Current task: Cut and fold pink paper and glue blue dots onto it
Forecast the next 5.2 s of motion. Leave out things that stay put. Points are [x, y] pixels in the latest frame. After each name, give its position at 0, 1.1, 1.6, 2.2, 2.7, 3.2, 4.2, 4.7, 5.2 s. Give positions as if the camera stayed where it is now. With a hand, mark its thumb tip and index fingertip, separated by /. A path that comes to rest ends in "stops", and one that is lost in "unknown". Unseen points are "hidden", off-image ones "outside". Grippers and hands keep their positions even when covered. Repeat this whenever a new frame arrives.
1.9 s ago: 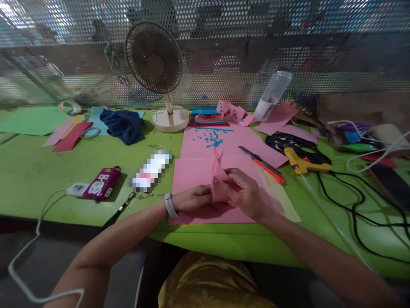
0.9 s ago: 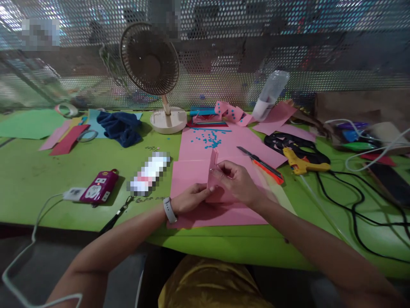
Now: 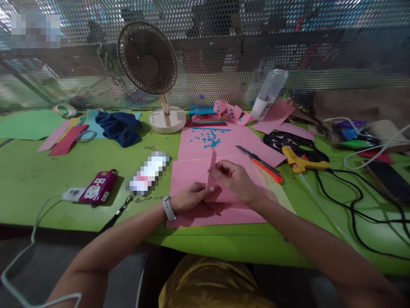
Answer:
folded pink paper: [212, 171] [212, 171] [212, 173] [212, 173] [205, 162] stops
left hand: [220, 188]/[222, 201] [218, 186]/[221, 205] [220, 195]/[217, 196] [218, 189]/[203, 201] [199, 164]/[197, 175] [200, 167]/[204, 176] [199, 165]/[196, 180] [199, 164]/[197, 178] [198, 167]/[200, 178]
right hand: [209, 170]/[213, 175] [209, 170]/[214, 176] [211, 169]/[215, 176] [210, 172]/[215, 180] [234, 149]/[227, 157] [206, 173]/[208, 170] [225, 159]/[224, 168] [210, 170]/[207, 177] [204, 178]/[203, 180]

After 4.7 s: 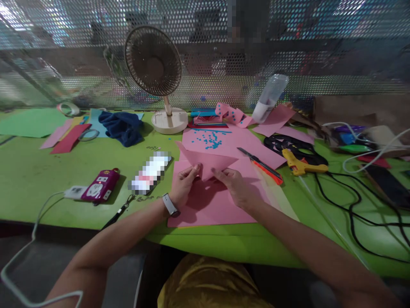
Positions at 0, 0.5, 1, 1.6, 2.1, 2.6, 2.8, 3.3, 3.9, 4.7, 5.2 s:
folded pink paper: [207, 163] [209, 165] [208, 165] [206, 162] [210, 169] [207, 168] [209, 169] [216, 164] [214, 164] stops
left hand: [202, 164]/[199, 178] [201, 167]/[202, 178] [202, 166]/[200, 178] [199, 163]/[195, 176] [203, 170]/[206, 169] [207, 182]/[205, 174] [204, 186]/[211, 161] [205, 173]/[205, 164] [203, 165]/[204, 171] [203, 169]/[202, 180] [205, 171]/[203, 179]
right hand: [213, 170]/[209, 177] [206, 178]/[205, 180] [210, 175]/[210, 179] [239, 152]/[238, 155] [225, 167]/[218, 174] [216, 180]/[212, 179] [217, 173]/[217, 176] [224, 163]/[236, 172] [217, 169]/[224, 177] [220, 168]/[226, 176] [219, 166]/[225, 176]

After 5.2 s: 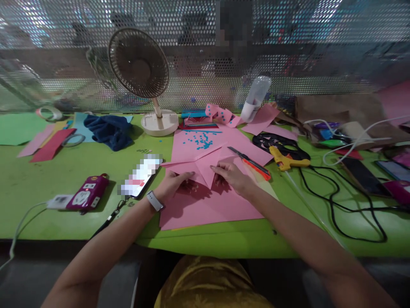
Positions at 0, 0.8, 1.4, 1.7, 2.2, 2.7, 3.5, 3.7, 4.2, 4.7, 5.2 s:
folded pink paper: [202, 165] [197, 160] [172, 139] [163, 135] [206, 173] [209, 183] [211, 185] [211, 190] [209, 203] [210, 195] [207, 187]
orange utility knife with dark tool: [254, 165] [254, 165] [247, 160] [245, 155] [222, 153] [231, 131] [231, 135] stops
left hand: [196, 172]/[195, 179] [194, 168]/[193, 177] [172, 154]/[171, 157] [159, 149]/[160, 149] [200, 178]/[195, 193] [204, 189]/[200, 203] [206, 190]/[203, 203] [206, 195]/[200, 207] [202, 206]/[206, 210] [202, 197]/[203, 204] [201, 189]/[194, 201]
right hand: [210, 166]/[216, 176] [226, 185]/[226, 185] [255, 166]/[252, 160] [249, 162]/[248, 156] [234, 162]/[231, 158] [234, 136]/[233, 131] [249, 156]/[245, 154] [249, 149]/[244, 147] [239, 154]/[234, 150] [262, 166]/[260, 164] [266, 165]/[261, 159]

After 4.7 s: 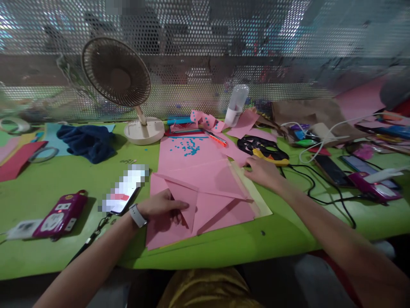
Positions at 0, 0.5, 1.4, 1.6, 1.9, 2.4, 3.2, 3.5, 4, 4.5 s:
folded pink paper: [199, 204] [195, 196] [185, 168] [186, 166] [180, 166] [179, 169] [173, 160] [176, 162] stops
black-handled scissors: hidden hidden [227, 177] [226, 176] [225, 175] [211, 178] [206, 201] stops
left hand: [191, 206]/[192, 213] [189, 198]/[183, 212] [177, 175]/[179, 185] [177, 178]/[178, 180] [174, 176]/[175, 181] [172, 174]/[168, 182] [164, 167]/[166, 180] [168, 170]/[170, 184] [171, 170]/[173, 182] [171, 171]/[172, 186]
right hand: [247, 169]/[245, 167] [251, 168]/[246, 162] [233, 181]/[237, 180] [228, 182]/[236, 184] [231, 184]/[238, 186] [210, 185]/[216, 188] [201, 214]/[213, 211] [199, 212]/[211, 211] [200, 210]/[211, 211] [199, 214]/[211, 211]

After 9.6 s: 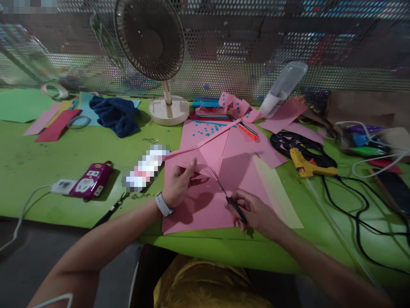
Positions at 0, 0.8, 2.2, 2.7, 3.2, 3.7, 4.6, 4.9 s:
folded pink paper: [208, 152] [207, 152] [207, 152] [210, 156] [210, 155] [210, 157] [215, 158] [219, 160]
left hand: [198, 160]/[193, 175] [196, 160]/[192, 176] [196, 159]/[191, 174] [201, 163]/[194, 180] [201, 163]/[200, 176] [201, 163]/[201, 172] [206, 166]/[199, 186] [208, 170]/[205, 185]

